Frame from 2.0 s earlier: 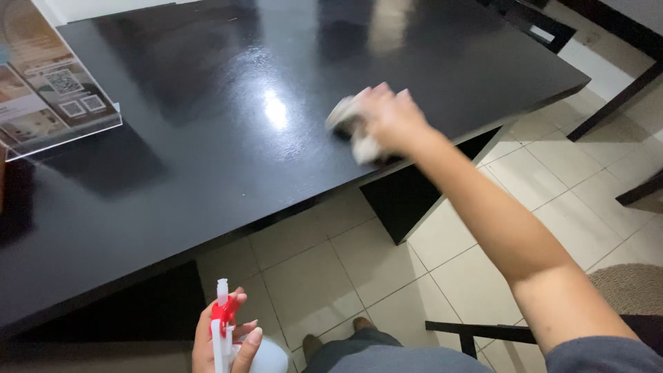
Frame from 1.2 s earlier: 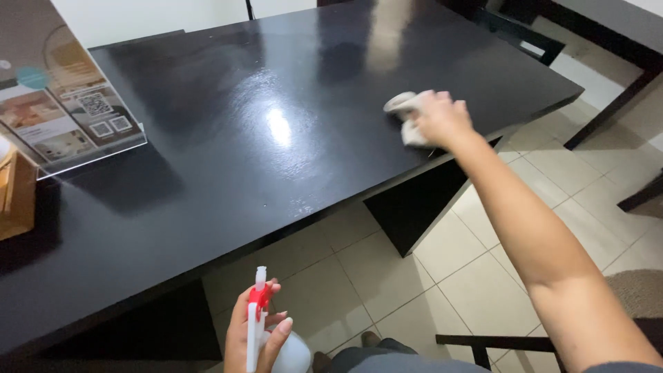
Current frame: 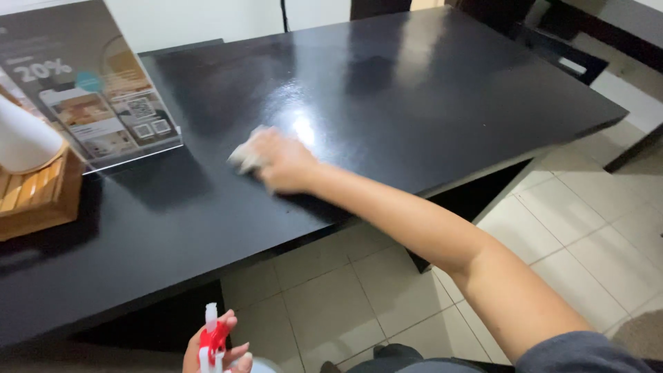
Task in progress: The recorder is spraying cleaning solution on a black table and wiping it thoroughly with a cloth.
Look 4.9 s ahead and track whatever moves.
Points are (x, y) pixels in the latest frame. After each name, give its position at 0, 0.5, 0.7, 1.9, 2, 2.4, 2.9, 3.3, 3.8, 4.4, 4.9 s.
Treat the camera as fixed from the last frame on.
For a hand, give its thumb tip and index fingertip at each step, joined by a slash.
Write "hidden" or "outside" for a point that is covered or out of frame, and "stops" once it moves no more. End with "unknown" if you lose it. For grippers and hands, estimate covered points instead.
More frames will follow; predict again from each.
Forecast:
beige cleaning cloth: (252, 153) (411, 133) (513, 94) (512, 132) (521, 143) (541, 99) (532, 84) (505, 89) (471, 59) (513, 128) (446, 61)
white spray bottle with red trigger: (218, 349) (246, 309) (260, 295) (362, 252) (358, 258) (393, 239) (417, 240) (402, 255) (369, 314) (441, 265) (461, 245)
left hand: (245, 353)/(227, 322) (248, 299)/(259, 290) (267, 300)/(272, 276) (379, 257)/(372, 233) (369, 252)/(371, 244) (403, 253)/(401, 223) (422, 236)/(426, 222) (405, 243)/(408, 240) (379, 314)/(375, 299) (450, 250)/(417, 235) (481, 238)/(437, 218)
right hand: (264, 174)/(244, 155) (419, 152)/(405, 128) (512, 102)/(512, 88) (521, 140)/(514, 117) (533, 150)/(527, 127) (542, 108)/(549, 89) (532, 98)/(526, 77) (517, 98)/(501, 73) (474, 68)/(461, 51) (527, 126)/(499, 123) (452, 78)/(435, 60)

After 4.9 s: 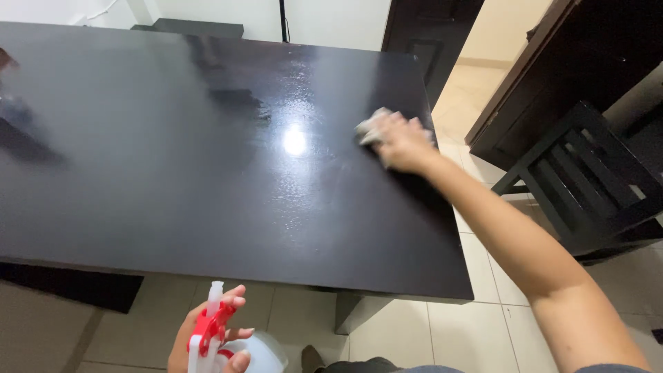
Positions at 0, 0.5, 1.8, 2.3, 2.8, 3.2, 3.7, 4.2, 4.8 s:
beige cleaning cloth: (379, 128) (335, 148) (260, 210) (345, 92) (390, 203) (344, 128) (365, 195) (355, 269) (254, 232)
white spray bottle with red trigger: (222, 342) (197, 347) hidden hidden outside outside outside outside outside
left hand: (247, 346)/(232, 299) (225, 353)/(216, 305) unknown
right hand: (378, 149)/(370, 123) (346, 159)/(324, 137) (286, 218)/(244, 205) (352, 102)/(342, 81) (406, 210)/(382, 203) (347, 138)/(332, 131) (376, 205)/(355, 184) (371, 266)/(344, 258) (279, 245)/(240, 219)

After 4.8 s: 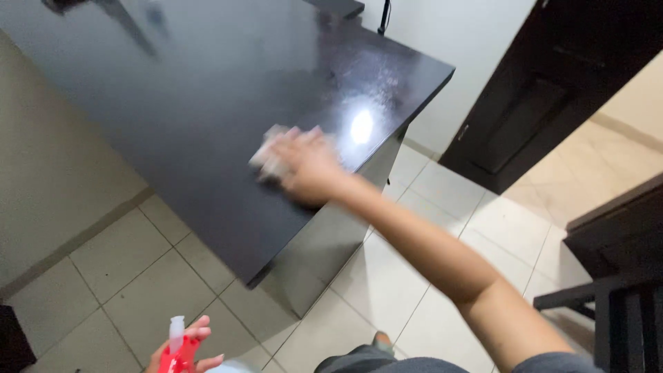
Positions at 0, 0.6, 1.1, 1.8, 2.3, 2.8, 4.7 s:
beige cleaning cloth: (278, 155) (391, 64) (379, 129) (462, 130) (474, 92) (435, 99) (375, 79)
white spray bottle with red trigger: (180, 355) (219, 343) (254, 332) (366, 278) (436, 242) (360, 271) (273, 320)
right hand: (288, 178)/(275, 139) (384, 81)/(389, 57) (390, 142)/(376, 117) (468, 134)/(461, 109) (477, 102)/(471, 86) (442, 107)/(433, 85) (391, 86)/(362, 80)

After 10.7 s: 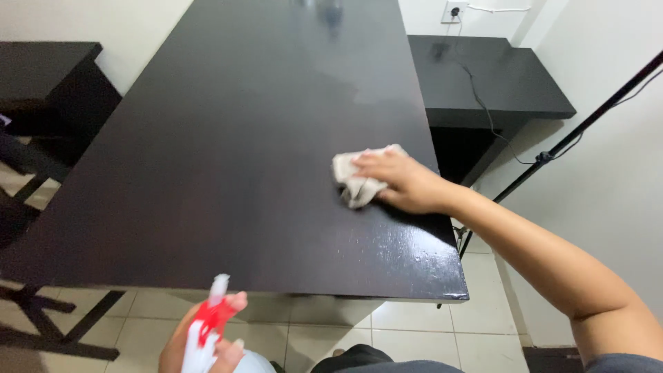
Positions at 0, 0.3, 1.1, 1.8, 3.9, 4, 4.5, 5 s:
beige cleaning cloth: (360, 176) (374, 206) (297, 146) (319, 98) (405, 306) (409, 299) (344, 203) (432, 283)
white spray bottle with red trigger: hidden (241, 343) outside outside hidden outside outside outside
right hand: (379, 204)/(348, 187) (398, 223)/(365, 201) (315, 167)/(303, 141) (315, 118)/(313, 98) (434, 321)/(392, 304) (437, 308)/(398, 298) (360, 222)/(332, 196) (463, 312)/(408, 282)

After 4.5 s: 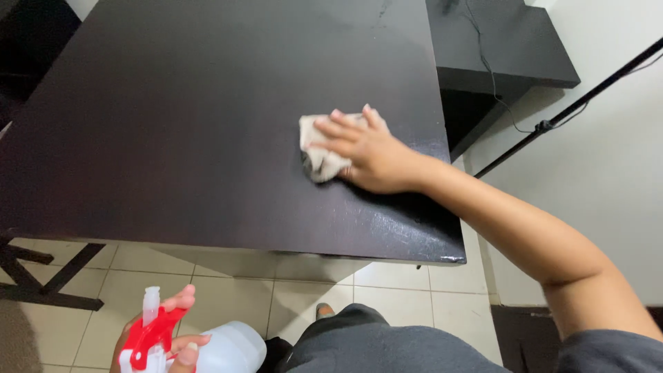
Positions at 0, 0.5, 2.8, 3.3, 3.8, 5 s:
beige cleaning cloth: (328, 146) (419, 227) (320, 70) (199, 211) (411, 148) (422, 202)
white spray bottle with red trigger: (176, 345) (174, 319) hidden hidden (198, 284) (240, 273)
left hand: (192, 334)/(180, 298) (182, 316)/(180, 277) unknown
right hand: (346, 167)/(316, 138) (448, 255)/(395, 228) (312, 86)/(317, 66) (213, 242)/(186, 218) (409, 173)/(409, 142) (425, 229)/(403, 187)

